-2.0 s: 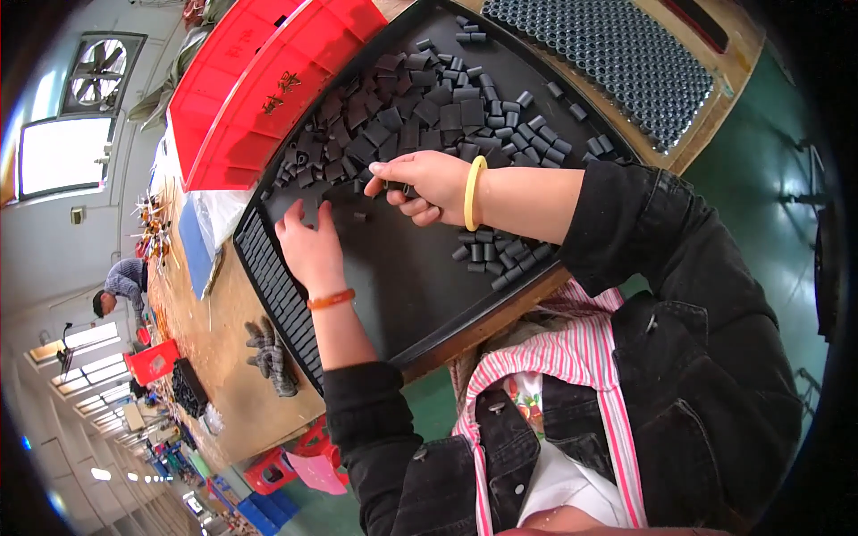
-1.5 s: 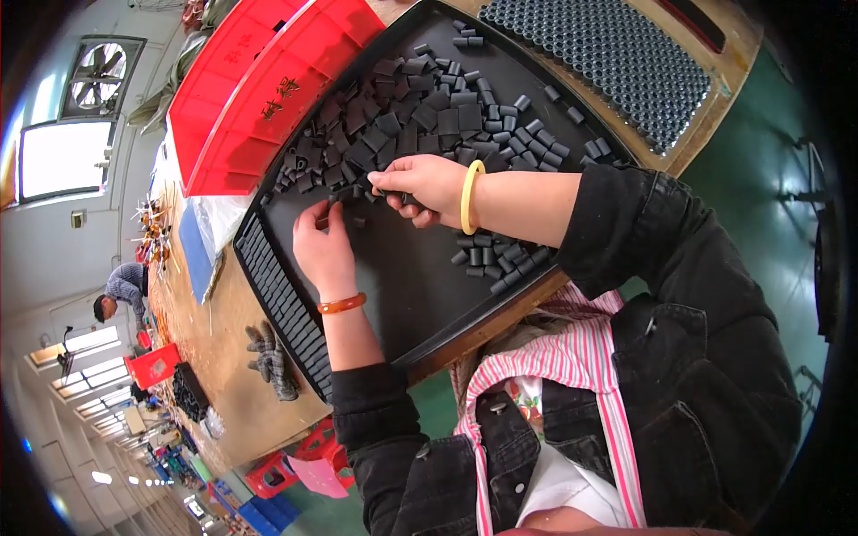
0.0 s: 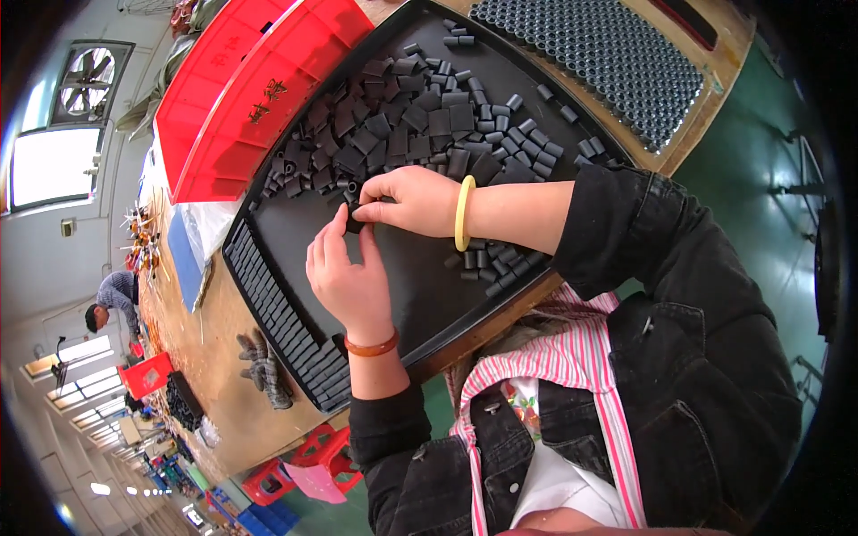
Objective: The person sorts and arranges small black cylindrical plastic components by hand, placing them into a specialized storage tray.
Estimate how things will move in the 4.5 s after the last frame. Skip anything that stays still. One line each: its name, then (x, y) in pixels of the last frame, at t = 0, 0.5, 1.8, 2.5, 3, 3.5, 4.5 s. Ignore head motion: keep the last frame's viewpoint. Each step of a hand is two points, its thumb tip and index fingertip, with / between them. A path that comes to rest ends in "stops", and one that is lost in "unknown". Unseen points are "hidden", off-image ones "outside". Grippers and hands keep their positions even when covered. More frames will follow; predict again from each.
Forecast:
black plastic sleeve: (354, 222) (352, 229) (350, 233) (318, 341) stops
left hand: (360, 224)/(342, 208) (362, 227)/(356, 217) (364, 227)/(350, 211) (326, 343)/(318, 333) (322, 368)/(319, 335) (325, 323)/(326, 302) (384, 251)/(366, 238)
right hand: (362, 213)/(366, 210) (357, 218)/(359, 208) (363, 222)/(369, 211) (364, 212)/(369, 212) (365, 206)/(372, 209) (381, 177)/(384, 167) (380, 238)/(379, 237)

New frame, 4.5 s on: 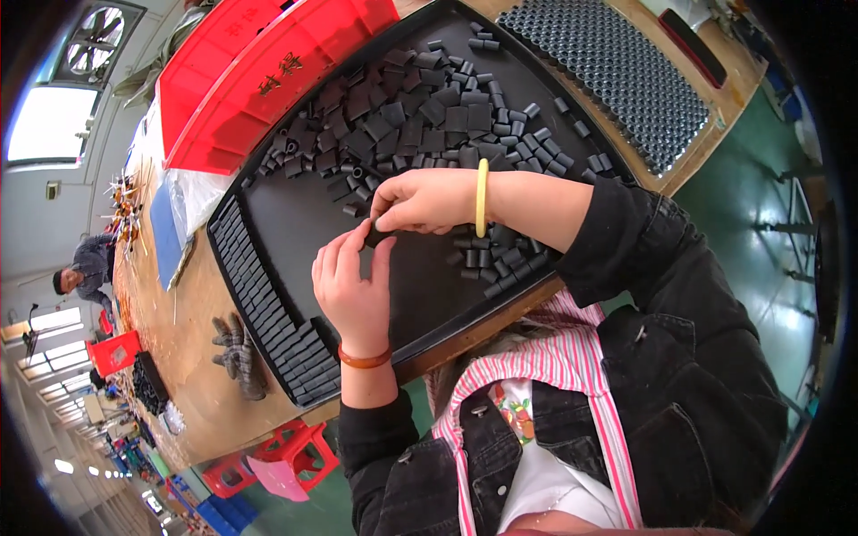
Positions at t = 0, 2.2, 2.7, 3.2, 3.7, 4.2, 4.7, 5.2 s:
black plastic sleeve: (375, 236) (351, 239) (299, 318) (302, 316) (302, 316) (302, 316) (302, 316) hidden
handful of dark gray cylinders: hidden hidden (406, 191) hidden hidden hidden hidden (385, 226)
left hand: (384, 241)/(368, 225) (348, 249)/(335, 233) (298, 326)/(296, 314) (308, 336)/(299, 310) (287, 322)/(275, 301) (245, 185)/(236, 176) (250, 190)/(244, 180) (351, 209)/(336, 173)
right hand: (383, 226)/(380, 225) (369, 221)/(371, 211) (375, 212)/(382, 207) (375, 203)/(379, 211) (377, 196)/(376, 202) (369, 212)/(365, 220) (357, 212)/(360, 219) (357, 185)/(359, 209)

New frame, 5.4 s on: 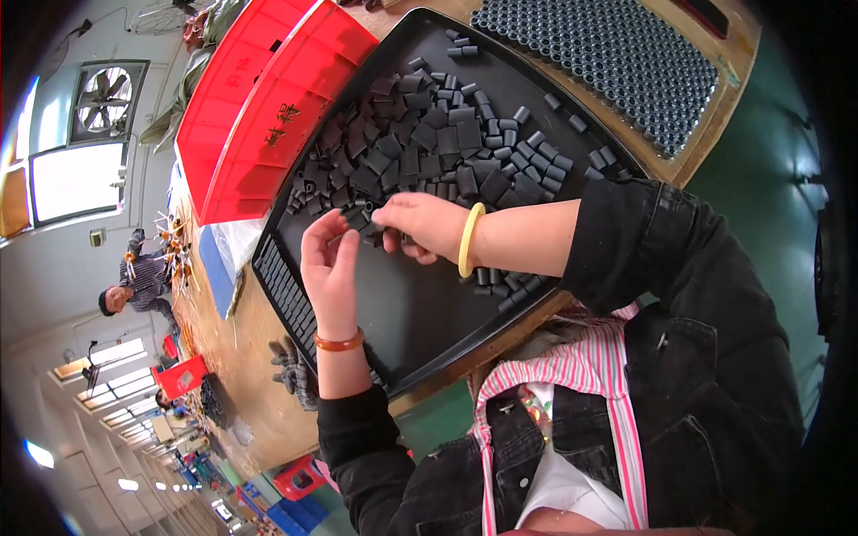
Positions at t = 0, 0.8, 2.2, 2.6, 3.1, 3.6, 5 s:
black plastic sleeve: hidden (365, 244) (376, 254) (365, 269) (337, 334) (335, 335) hidden
handful of dark gray cylinders: (402, 240) hidden hidden hidden (409, 226) (420, 221) hidden
left hand: (359, 238)/(339, 215) (354, 249)/(346, 236) (388, 253)/(378, 241) (373, 269)/(359, 255) (339, 341)/(333, 327) (330, 347)/(322, 328) (346, 248)/(348, 239)
right hand: (371, 218)/(378, 228) (371, 225)/(374, 237) (384, 254)/(389, 239) (383, 253)/(384, 242) (384, 247)/(390, 241) (389, 221)/(385, 218) (371, 249)/(373, 245)

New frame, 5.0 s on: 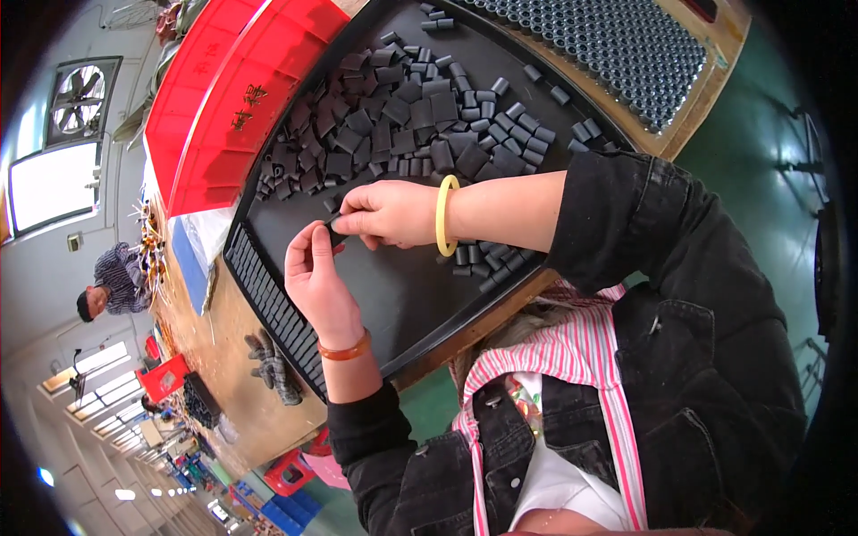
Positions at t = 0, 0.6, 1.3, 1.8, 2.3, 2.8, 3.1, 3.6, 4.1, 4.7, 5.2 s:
black plastic sleeve: (335, 234) (338, 236) (350, 244) (347, 241) (329, 267) (304, 313) (306, 315) (306, 315) hidden hidden hidden
small dark gray cylinder: hidden hidden hidden (373, 271) (373, 271) (373, 271) (373, 271) (365, 304) hidden hidden hidden
left hand: (319, 229)/(320, 221) (348, 240)/(328, 228) (366, 239)/(354, 229) (357, 239)/(345, 231) (333, 274)/(321, 262) (306, 332)/(303, 309) (309, 341)/(301, 313) (378, 310)/(365, 302) (316, 194)/(301, 179) (331, 240)/(326, 223) (358, 240)/(336, 222)
right hand: (344, 230)/(347, 226) (351, 205)/(354, 198) (349, 228)/(358, 210) (359, 236)/(362, 224) (349, 234)/(347, 223) (355, 218)/(361, 213) (351, 209)/(359, 213) (344, 259)/(369, 265) (347, 209)/(359, 223) (346, 237)/(354, 227) (359, 229)/(362, 226)

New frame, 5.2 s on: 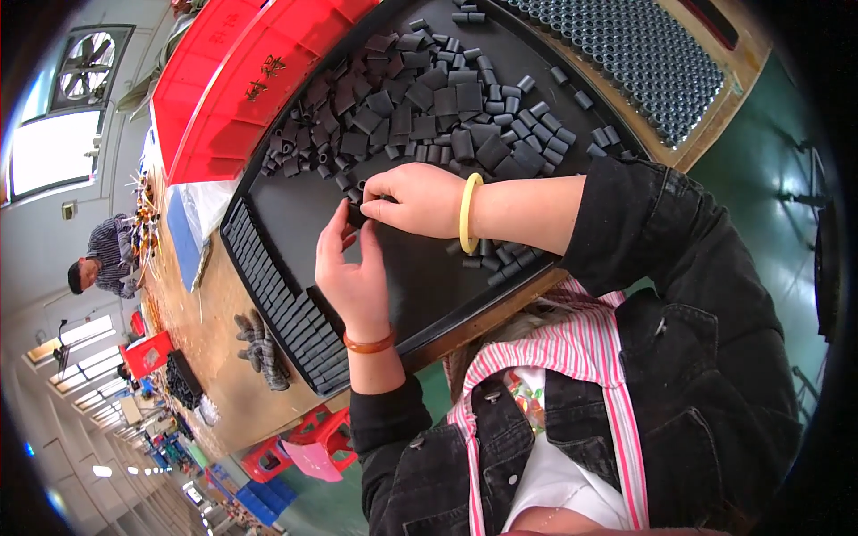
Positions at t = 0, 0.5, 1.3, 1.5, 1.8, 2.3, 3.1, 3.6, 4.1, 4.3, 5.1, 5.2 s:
black plastic sleeve: (357, 216) (354, 218) (366, 223) (364, 224) (362, 225) (358, 230) (297, 284) (294, 289) hidden hidden hidden hidden
black plastic sleeve: hidden hidden hidden hidden hidden hidden hidden hidden hidden (335, 151) (332, 217) (346, 229)
handful of dark gray cylinders: hidden hidden hidden hidden hidden hidden hidden (419, 231) (409, 241) (406, 235) (393, 212) hidden
left hand: (364, 223)/(343, 203) (364, 226)/(347, 211) (370, 225)/(364, 215) (370, 224)/(363, 214) (369, 226)/(361, 214) (370, 227)/(357, 213) (298, 293)/(294, 280) (290, 292)/(279, 272) (355, 154)/(349, 135) (336, 151)/(334, 142) (330, 221)/(329, 205) (351, 225)/(357, 204)
right hand: (368, 212)/(369, 210) (365, 201)/(363, 199) (363, 207)/(371, 193) (366, 214)/(375, 201) (371, 218)/(375, 209) (373, 217)/(376, 207) (360, 199)/(365, 212) (399, 229)/(378, 228) (388, 235)/(370, 232) (374, 225)/(365, 228) (350, 191)/(364, 212) (354, 225)/(368, 218)

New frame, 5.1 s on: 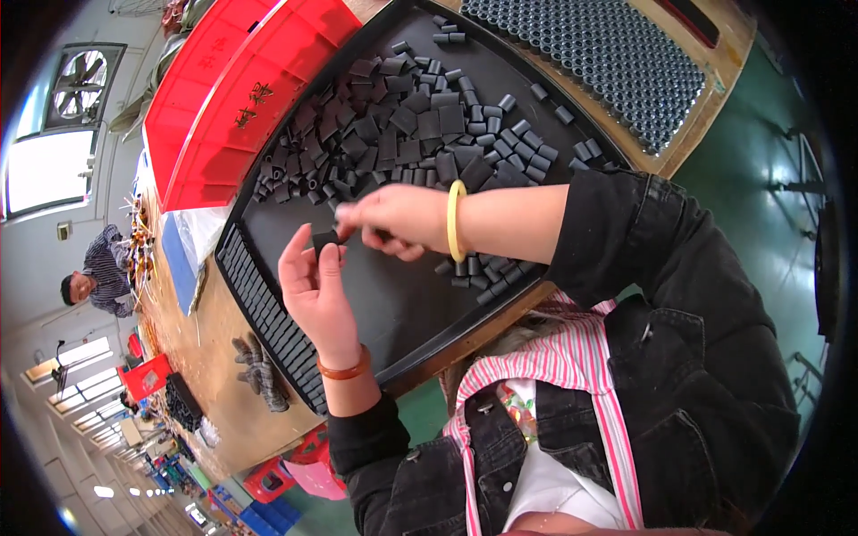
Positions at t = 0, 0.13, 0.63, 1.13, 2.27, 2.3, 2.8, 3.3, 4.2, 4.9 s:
black plastic sleeve: (324, 243) (339, 253) (360, 247) (338, 242) (345, 255) (343, 256) (287, 302) hidden hidden hidden
handful of dark gray cylinders: (383, 236) hidden hidden hidden hidden hidden (382, 211) (403, 201) hidden hidden
left hand: (323, 247)/(322, 231) (343, 249)/(348, 228) (366, 251)/(350, 224) (348, 247)/(337, 238) (356, 252)/(341, 237) (352, 256)/(336, 240) (290, 310)/(284, 296) (302, 296)/(291, 274) (336, 221)/(333, 212) (357, 233)/(334, 216)
right hand: (341, 217)/(355, 237) (346, 250)/(360, 241) (361, 235)/(367, 227) (357, 219)/(358, 213) (358, 244)/(359, 232) (358, 241)/(356, 228) (356, 230)/(362, 224) (366, 160)/(364, 174) (340, 205)/(349, 198) (361, 214)/(361, 215)

